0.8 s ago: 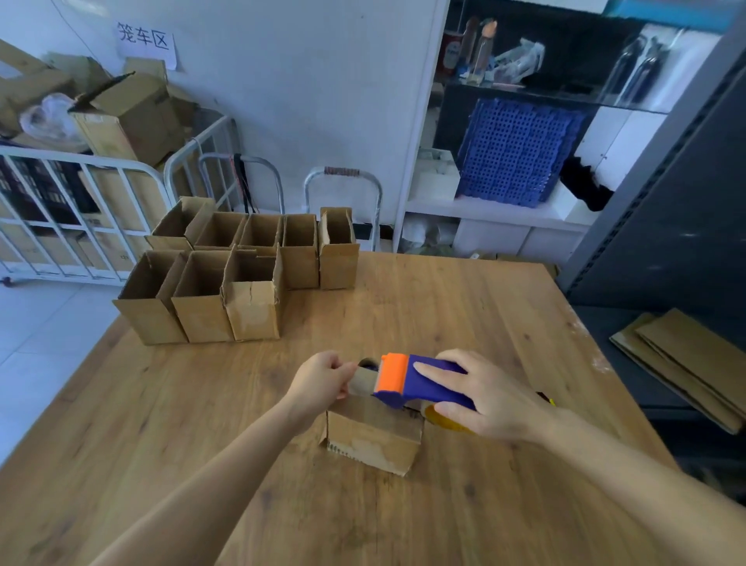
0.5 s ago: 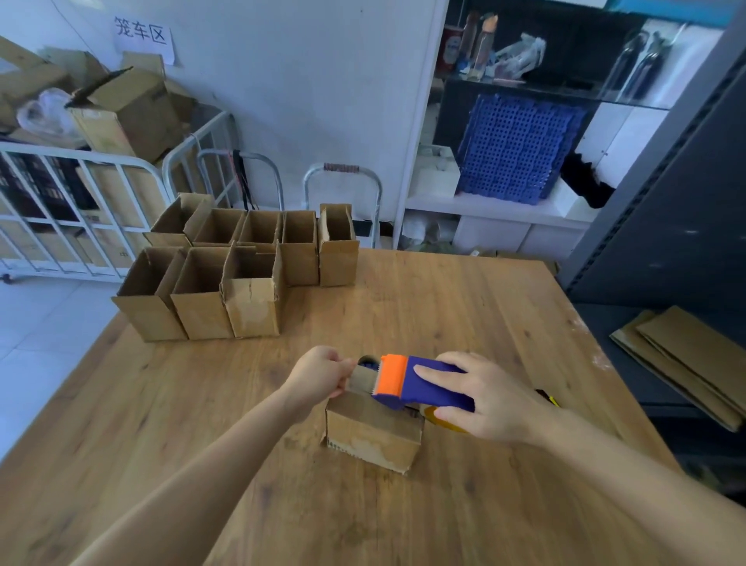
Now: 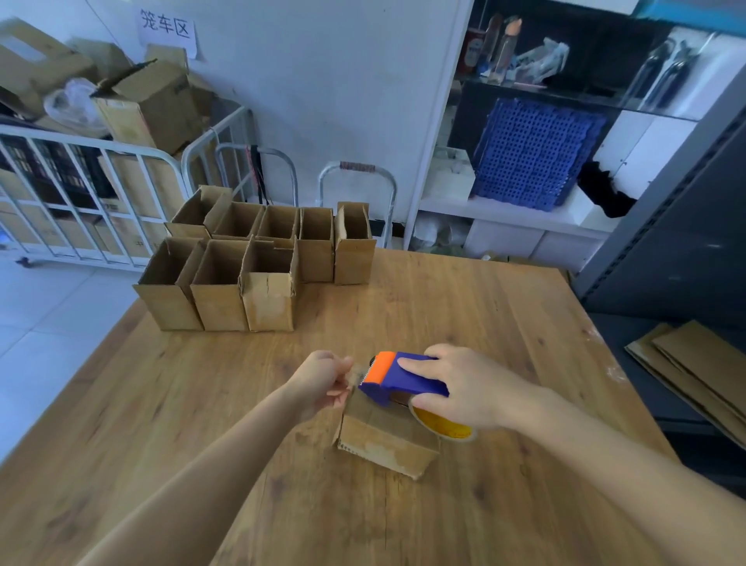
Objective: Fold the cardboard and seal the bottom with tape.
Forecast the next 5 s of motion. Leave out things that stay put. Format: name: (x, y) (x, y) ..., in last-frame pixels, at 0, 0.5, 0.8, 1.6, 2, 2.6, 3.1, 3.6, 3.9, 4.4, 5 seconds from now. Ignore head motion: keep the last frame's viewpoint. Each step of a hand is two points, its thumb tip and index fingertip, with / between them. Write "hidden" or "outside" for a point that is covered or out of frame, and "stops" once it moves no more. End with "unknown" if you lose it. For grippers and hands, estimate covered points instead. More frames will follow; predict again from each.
small brown cardboard box: (388, 436) (388, 436) (388, 436) (388, 436) (388, 436) (388, 458) (384, 438) (396, 450) (405, 446) (410, 450) (403, 446)
blue and orange tape dispenser: (414, 389) (404, 397) (405, 395) (400, 409) (395, 408) (398, 409) (467, 427) (477, 436) (533, 459) (541, 477) (519, 473)
left hand: (353, 362)/(346, 370) (334, 383)/(334, 391) (358, 436)/(336, 401) (339, 411)/(332, 426) (343, 400)/(339, 423) (381, 466)/(356, 373) (363, 463)/(366, 388) (407, 467)/(410, 375) (427, 485)/(415, 379) (416, 483)/(433, 399) (399, 471)/(438, 408)
right hand: (408, 390)/(392, 349) (404, 403)/(384, 365) (407, 400)/(387, 365) (401, 415)/(375, 384) (398, 412)/(374, 380) (399, 411)/(375, 379) (470, 440)/(440, 400) (482, 450)/(452, 404) (534, 482)/(504, 427) (538, 498)/(504, 449) (514, 458)/(473, 438)

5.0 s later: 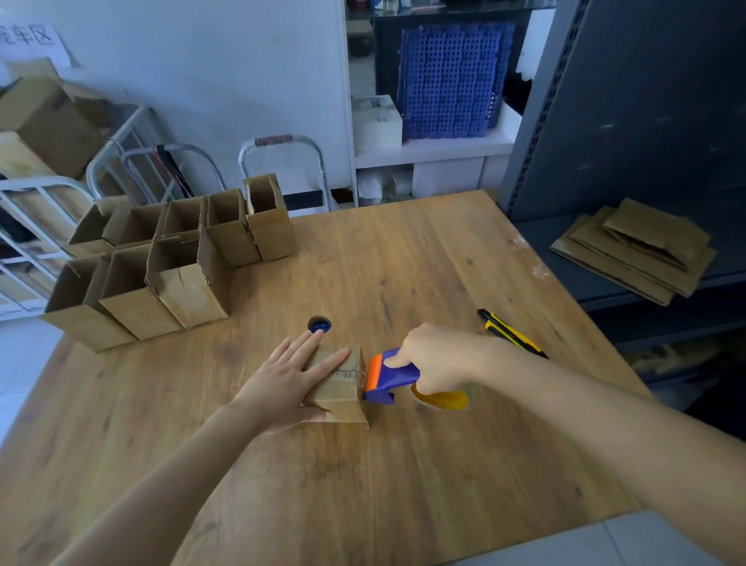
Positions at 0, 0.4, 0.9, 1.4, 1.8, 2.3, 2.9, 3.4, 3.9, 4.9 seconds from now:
small brown cardboard box: (325, 387) (322, 390) (322, 390) (322, 389) (315, 389) (301, 407) (306, 394) (303, 381) (306, 381) (261, 329)
blue and orange tape dispenser: (416, 378) (430, 388) (439, 378) (441, 370) stops
left hand: (331, 410)/(348, 344) (329, 412)/(345, 345) (321, 420)/(331, 352) (322, 421)/(329, 352) (326, 419)/(329, 351) (291, 385)/(266, 384) (262, 339)/(274, 358) (287, 404)/(258, 376) (273, 402)/(248, 363) (245, 340)/(234, 312)
right hand: (419, 368)/(386, 361) (434, 377)/(403, 365) (446, 378)/(435, 354) (439, 349)/(441, 321) (340, 375)/(346, 348) (347, 406)/(355, 424) (352, 348)/(349, 374) (345, 407)/(346, 391) (353, 395)/(352, 325) (271, 357)/(280, 303)

